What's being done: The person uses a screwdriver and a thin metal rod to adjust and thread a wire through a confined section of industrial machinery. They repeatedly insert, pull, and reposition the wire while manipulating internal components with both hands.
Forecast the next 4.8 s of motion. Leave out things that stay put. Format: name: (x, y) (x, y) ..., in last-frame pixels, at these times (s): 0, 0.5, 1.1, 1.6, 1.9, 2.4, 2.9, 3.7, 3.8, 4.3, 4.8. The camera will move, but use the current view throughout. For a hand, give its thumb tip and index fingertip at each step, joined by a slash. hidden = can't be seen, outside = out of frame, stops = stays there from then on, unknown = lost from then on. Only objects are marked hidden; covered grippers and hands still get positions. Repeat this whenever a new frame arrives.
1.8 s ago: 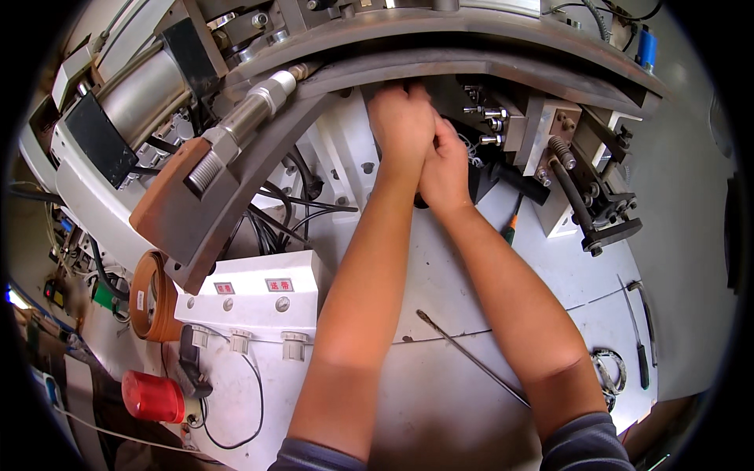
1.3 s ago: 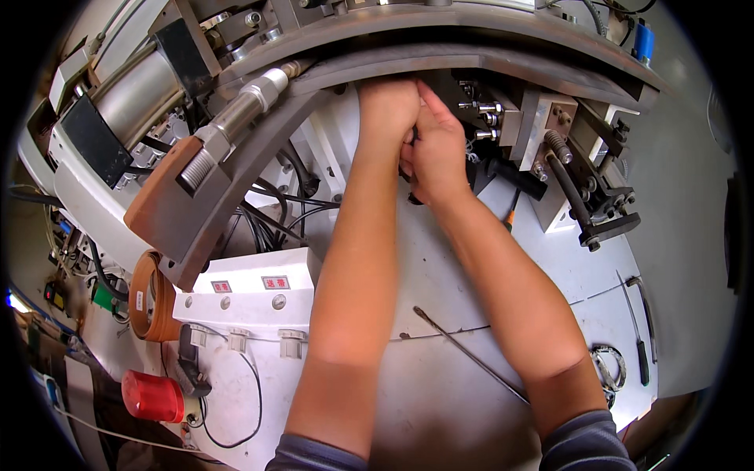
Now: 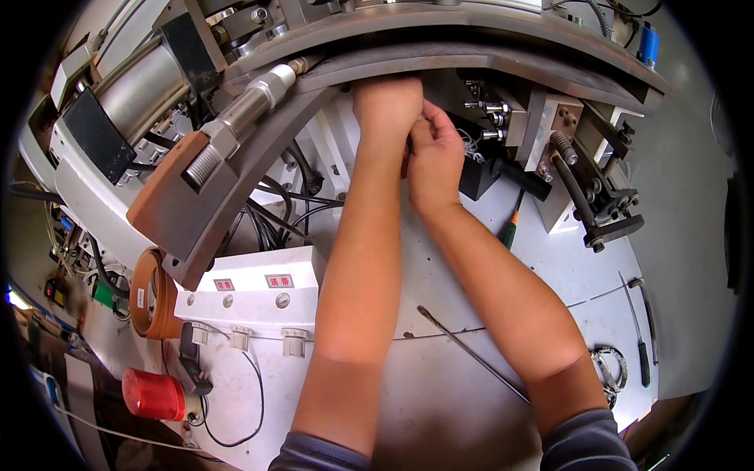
thin screwdriver with dark green handle: (411, 139) (421, 116) (433, 137) (426, 135) (424, 140) (430, 129) (432, 141) (433, 132) (433, 134) (432, 132) hidden
left hand: (405, 70)/(404, 74) (411, 69)/(415, 72) (413, 73)/(409, 71) (410, 74)/(406, 67) (416, 75)/(404, 66) (407, 74)/(407, 68) (419, 76)/(407, 71) (415, 73)/(406, 61) (418, 72)/(407, 62) (419, 76)/(407, 72) (403, 69)/(399, 63)
right hand: (415, 115)/(409, 101) (419, 109)/(411, 102) (421, 122)/(419, 99) (414, 129)/(415, 103) (408, 132)/(412, 114) (417, 120)/(419, 95) (413, 128)/(414, 112) (416, 122)/(418, 101) (417, 122)/(419, 102) (415, 130)/(412, 106) (408, 111)/(408, 87)

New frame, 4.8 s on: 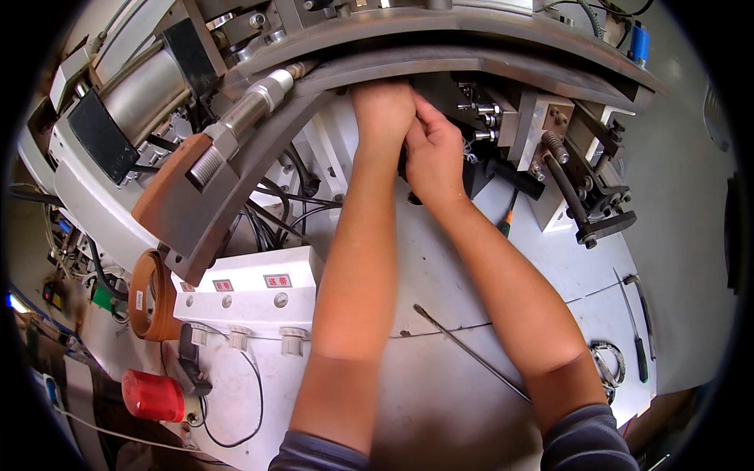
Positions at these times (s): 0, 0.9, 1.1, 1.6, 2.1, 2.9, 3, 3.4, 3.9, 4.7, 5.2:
thin screwdriver with dark green handle: hidden hidden hidden (418, 141) (423, 116) (421, 118) (421, 117) (411, 141) (416, 136) hidden hidden
left hand: (396, 72)/(393, 67) (408, 89)/(398, 75) (404, 76)/(398, 73) (406, 77)/(405, 75) (410, 84)/(412, 81) (407, 82)/(413, 82) (406, 81)/(414, 81) (402, 74)/(401, 71) (397, 67)/(401, 68) (393, 78)/(398, 82) (396, 78)/(397, 85)
right hand: (401, 114)/(401, 90) (403, 117)/(399, 96) (404, 121)/(400, 100) (406, 130)/(408, 103) (422, 121)/(414, 129) (413, 121)/(418, 115) (411, 122)/(416, 116) (406, 139)/(413, 143) (416, 142)/(413, 159) (402, 160)/(384, 176) (397, 158)/(379, 167)

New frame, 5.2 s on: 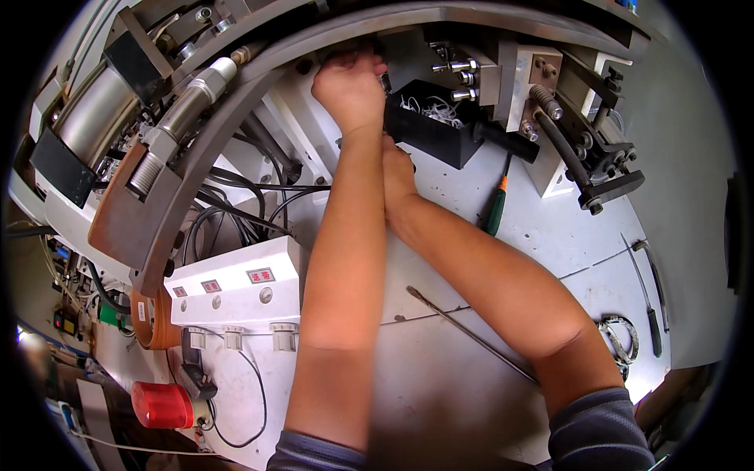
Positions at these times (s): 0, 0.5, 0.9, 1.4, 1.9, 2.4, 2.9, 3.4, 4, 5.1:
thin screwdriver with dark green handle: hidden hidden hidden (376, 122) (378, 117) (376, 115) (379, 122) (393, 114) hidden (397, 105)
left hand: (365, 49)/(368, 57) (369, 47)/(379, 51) (429, 83)/(424, 95) (368, 61)/(375, 57) (382, 56)/(378, 51) (370, 52)/(374, 53) (369, 50)/(373, 53) (374, 55)/(377, 54) (391, 53)/(383, 58) (376, 33)/(379, 39)
right hand: (377, 133)/(361, 144) (378, 135)/(362, 141) (371, 141)/(360, 145) (385, 127)/(360, 151) (384, 125)/(358, 154) (384, 127)/(358, 152) (385, 126)/(365, 152) (398, 120)/(374, 149) (394, 124)/(372, 135) (385, 57)/(375, 70)

